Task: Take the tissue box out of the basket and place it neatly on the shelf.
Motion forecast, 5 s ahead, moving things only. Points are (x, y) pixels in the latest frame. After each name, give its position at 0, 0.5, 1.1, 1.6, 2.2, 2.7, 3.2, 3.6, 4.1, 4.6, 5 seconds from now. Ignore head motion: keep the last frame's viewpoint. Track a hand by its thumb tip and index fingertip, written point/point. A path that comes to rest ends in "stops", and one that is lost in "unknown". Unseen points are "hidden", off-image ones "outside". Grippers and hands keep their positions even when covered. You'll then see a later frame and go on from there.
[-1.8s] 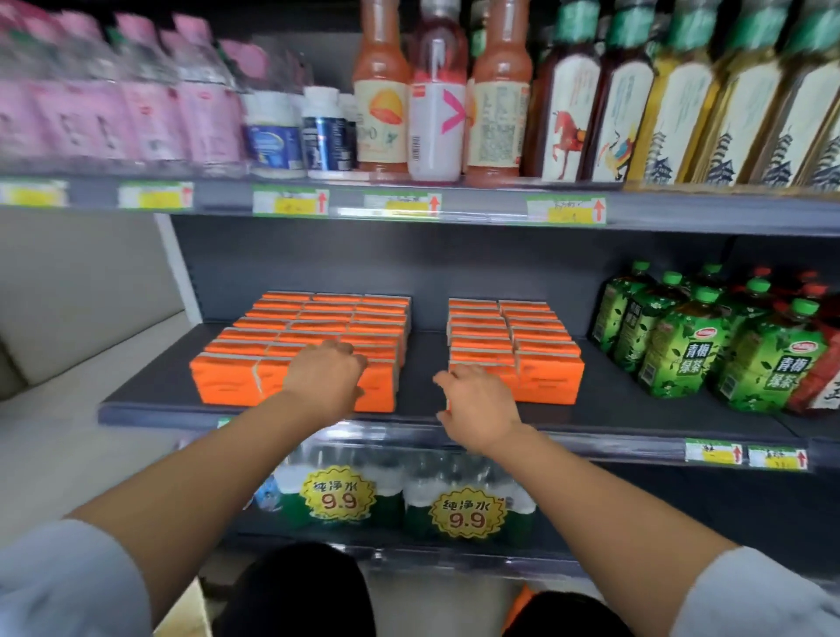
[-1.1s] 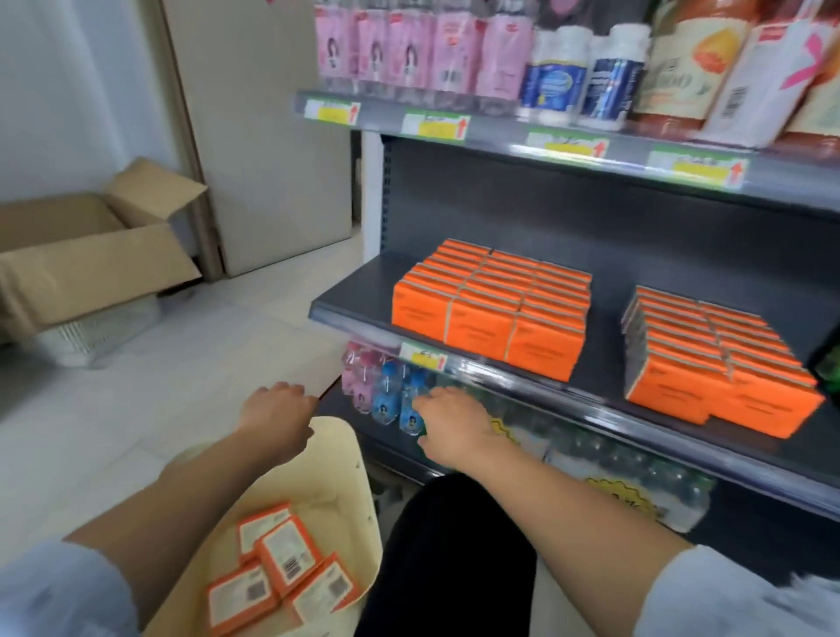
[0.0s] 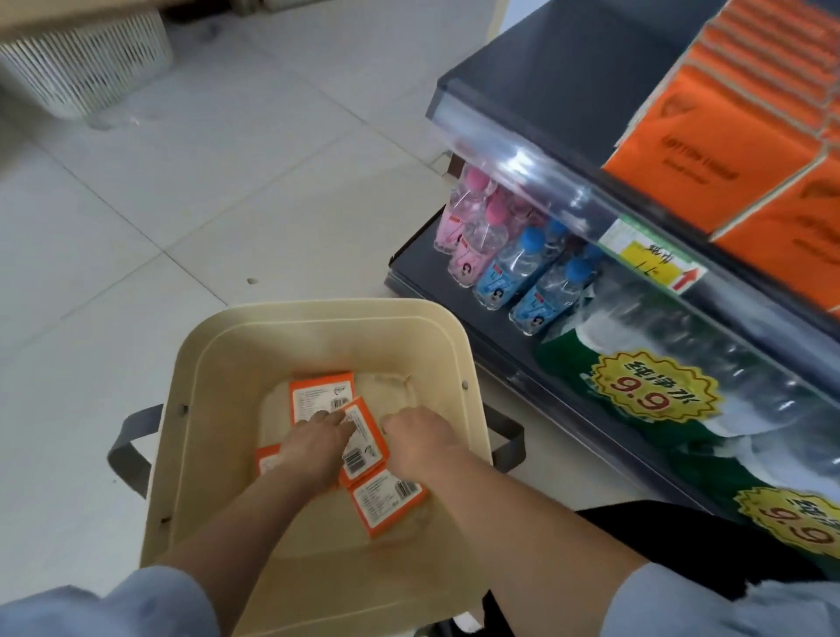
orange tissue pack: (358, 443) (345, 412) (321, 399) (319, 398) (336, 382) (354, 356) (407, 319) (631, 261) outside outside outside
orange tissue pack: (387, 496) (374, 489) (391, 494) (402, 472) (386, 425) (455, 342) (504, 336) (705, 358) outside outside outside
left hand: (337, 453)/(354, 417) (348, 439)/(334, 396) (314, 398)/(304, 379) (300, 379)/(287, 384) (342, 340)/(335, 342) (380, 382)/(364, 352) (432, 359)/(405, 333) (623, 220)/(597, 241) outside outside outside
right hand: (393, 448)/(390, 437) (363, 498)/(369, 460) (358, 522)/(361, 491) (400, 450)/(400, 433) (392, 400)/(403, 374) (480, 343)/(493, 315) (538, 343)/(536, 279) (803, 342)/(785, 300) outside outside outside

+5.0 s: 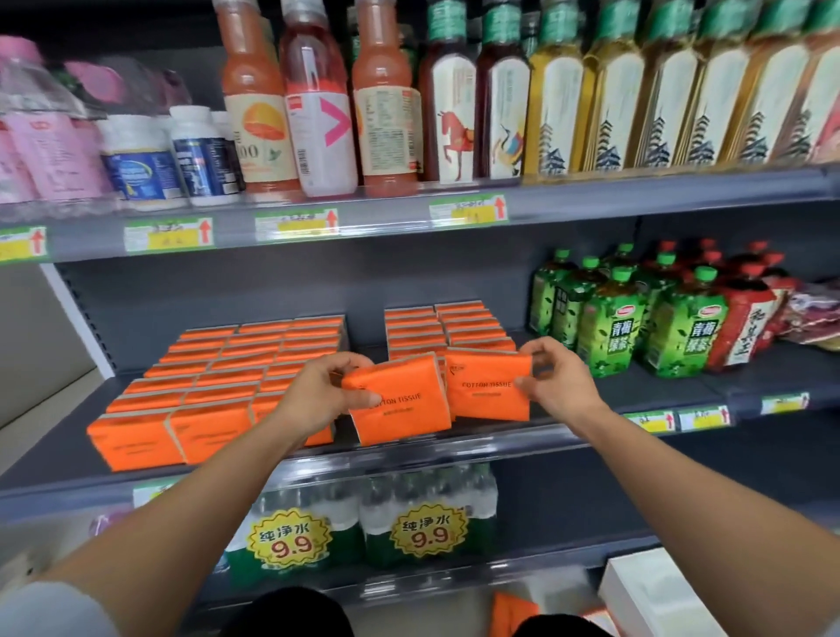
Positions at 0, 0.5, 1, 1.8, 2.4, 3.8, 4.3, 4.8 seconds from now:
orange tissue pack: (398, 398) (436, 398) (432, 399) (521, 318) (530, 302) (507, 315) stops
orange tissue pack: (487, 385) (508, 385) (490, 393) stops
left hand: (380, 404)/(376, 373) (421, 397)/(418, 369) (418, 398)/(416, 376) (506, 319)/(503, 294) (520, 299)/(516, 281) (492, 309)/(488, 292) (506, 305)/(498, 292) (455, 316)/(449, 304)
right hand: (519, 380)/(520, 358) (541, 383)/(532, 365) (522, 390)/(510, 369) (552, 363)/(547, 343) (547, 376)/(541, 364) (535, 368)/(529, 362) (544, 374)/(537, 366) (544, 381)/(538, 371)

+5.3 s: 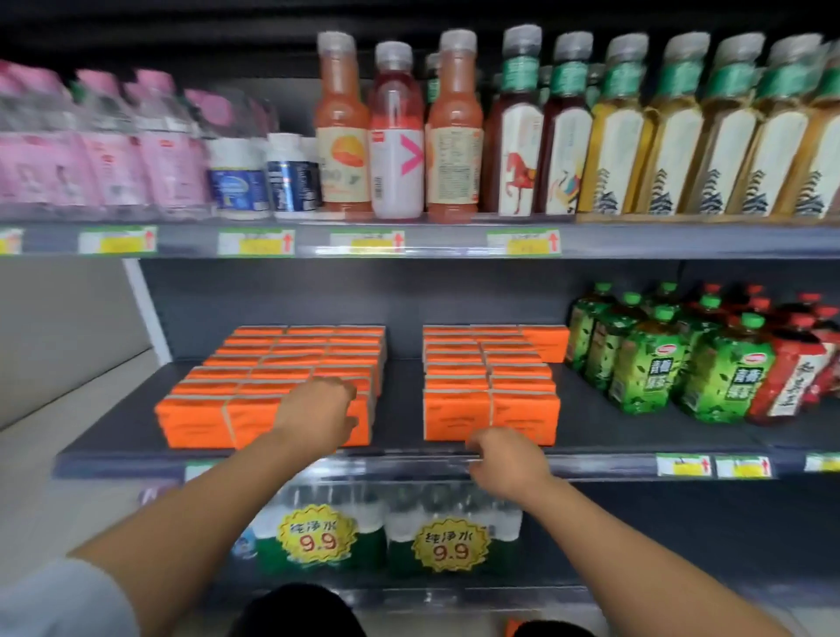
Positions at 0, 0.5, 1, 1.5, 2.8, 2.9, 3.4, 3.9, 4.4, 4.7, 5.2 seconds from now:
orange tissue pack: hidden hidden outside outside outside outside outside outside outside (138, 577) (251, 474)
orange tissue pack: hidden outside outside outside outside outside outside outside outside (56, 550) (170, 441)
left hand: (357, 415)/(352, 397) (151, 545)/(160, 518) outside outside outside outside outside outside outside (10, 571)/(20, 556) (141, 449)/(128, 440)
right hand: (473, 459)/(467, 445) (294, 521)/(286, 512) (134, 614)/(133, 601) outside outside outside outside outside outside/(90, 620) (145, 556)/(153, 525) (282, 459)/(279, 426)

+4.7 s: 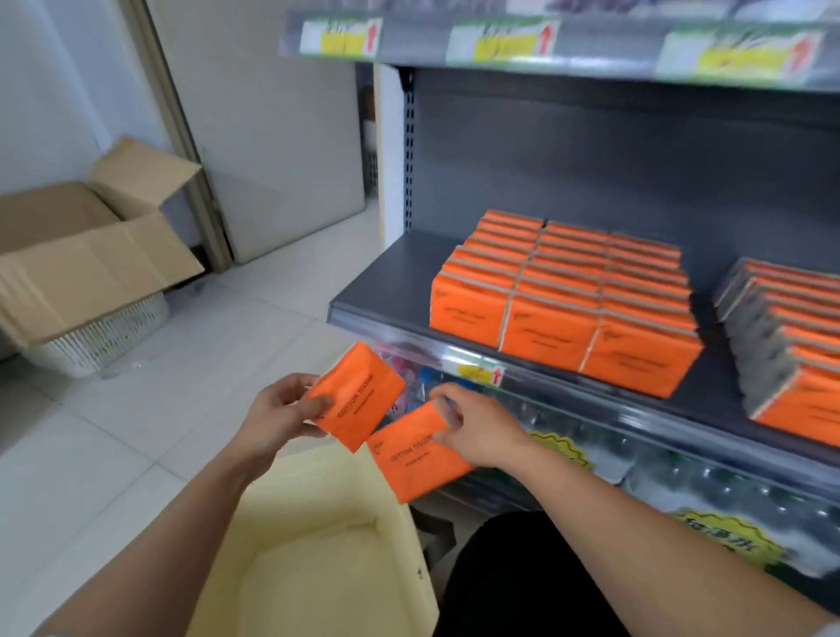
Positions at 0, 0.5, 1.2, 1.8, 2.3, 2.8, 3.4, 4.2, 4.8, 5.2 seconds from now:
orange tissue pack: (420, 449) (593, 401) outside outside outside outside outside outside outside outside
orange tissue pack: (354, 395) (487, 329) outside outside outside outside outside outside stops
left hand: (331, 405)/(330, 390) (471, 331)/(458, 316) (835, 309)/(829, 285) outside outside outside outside outside outside outside
right hand: (435, 435)/(435, 405) (631, 396)/(627, 351) outside outside outside outside outside outside outside outside

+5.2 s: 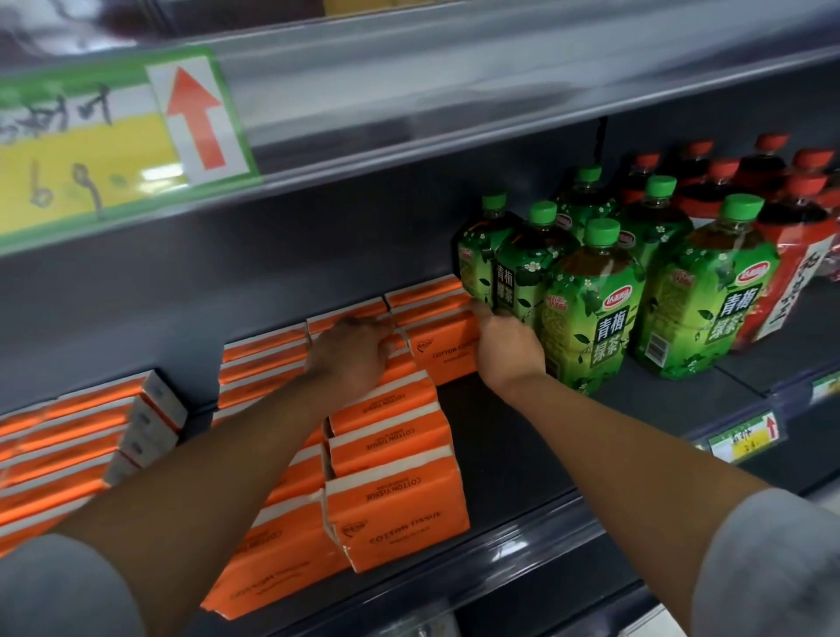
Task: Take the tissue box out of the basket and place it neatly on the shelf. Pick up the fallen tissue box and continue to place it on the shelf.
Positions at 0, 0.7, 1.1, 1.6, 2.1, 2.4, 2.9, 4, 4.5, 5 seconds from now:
orange tissue pack: (444, 345) (448, 328) stops
orange tissue pack: hidden outside outside outside outside outside outside outside outside (711, 571)
left hand: (395, 332)/(399, 321) (440, 385)/(427, 368) (585, 605)/(568, 560) outside outside outside outside outside outside outside/(470, 583)
right hand: (492, 334)/(475, 302) (561, 441)/(563, 395) outside/(688, 612) outside outside outside outside outside outside (742, 552)/(749, 474)

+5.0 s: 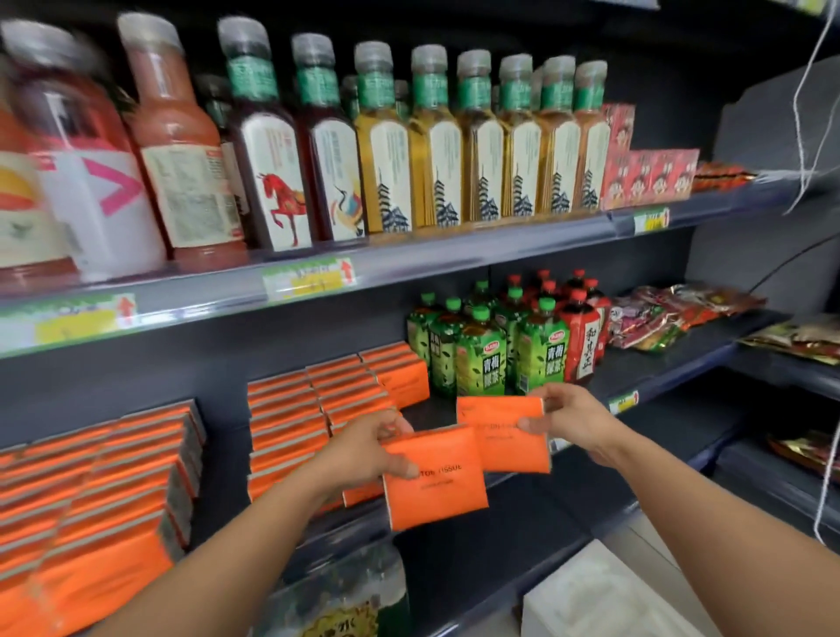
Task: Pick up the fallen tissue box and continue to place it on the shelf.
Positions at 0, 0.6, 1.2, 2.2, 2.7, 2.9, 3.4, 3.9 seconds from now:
orange tissue pack: (434, 475) (416, 440) (440, 446) (431, 409) (439, 386) (434, 396) (426, 403) (450, 395)
orange tissue pack: (504, 432) (428, 384) (419, 390) (421, 375) stops
left hand: (416, 476)/(412, 439) (406, 438)/(409, 408) (433, 442)/(434, 415) (419, 408)/(418, 383) (432, 385)/(427, 359) (426, 392)/(420, 366) (408, 399)/(401, 377) (451, 409)/(448, 393)
right hand: (519, 430)/(527, 406) (445, 385)/(452, 361) (443, 379)/(436, 367) (462, 411)/(453, 400) (483, 434)/(480, 419) (483, 437)/(480, 422) (482, 435)/(480, 421) (523, 472)/(518, 453)

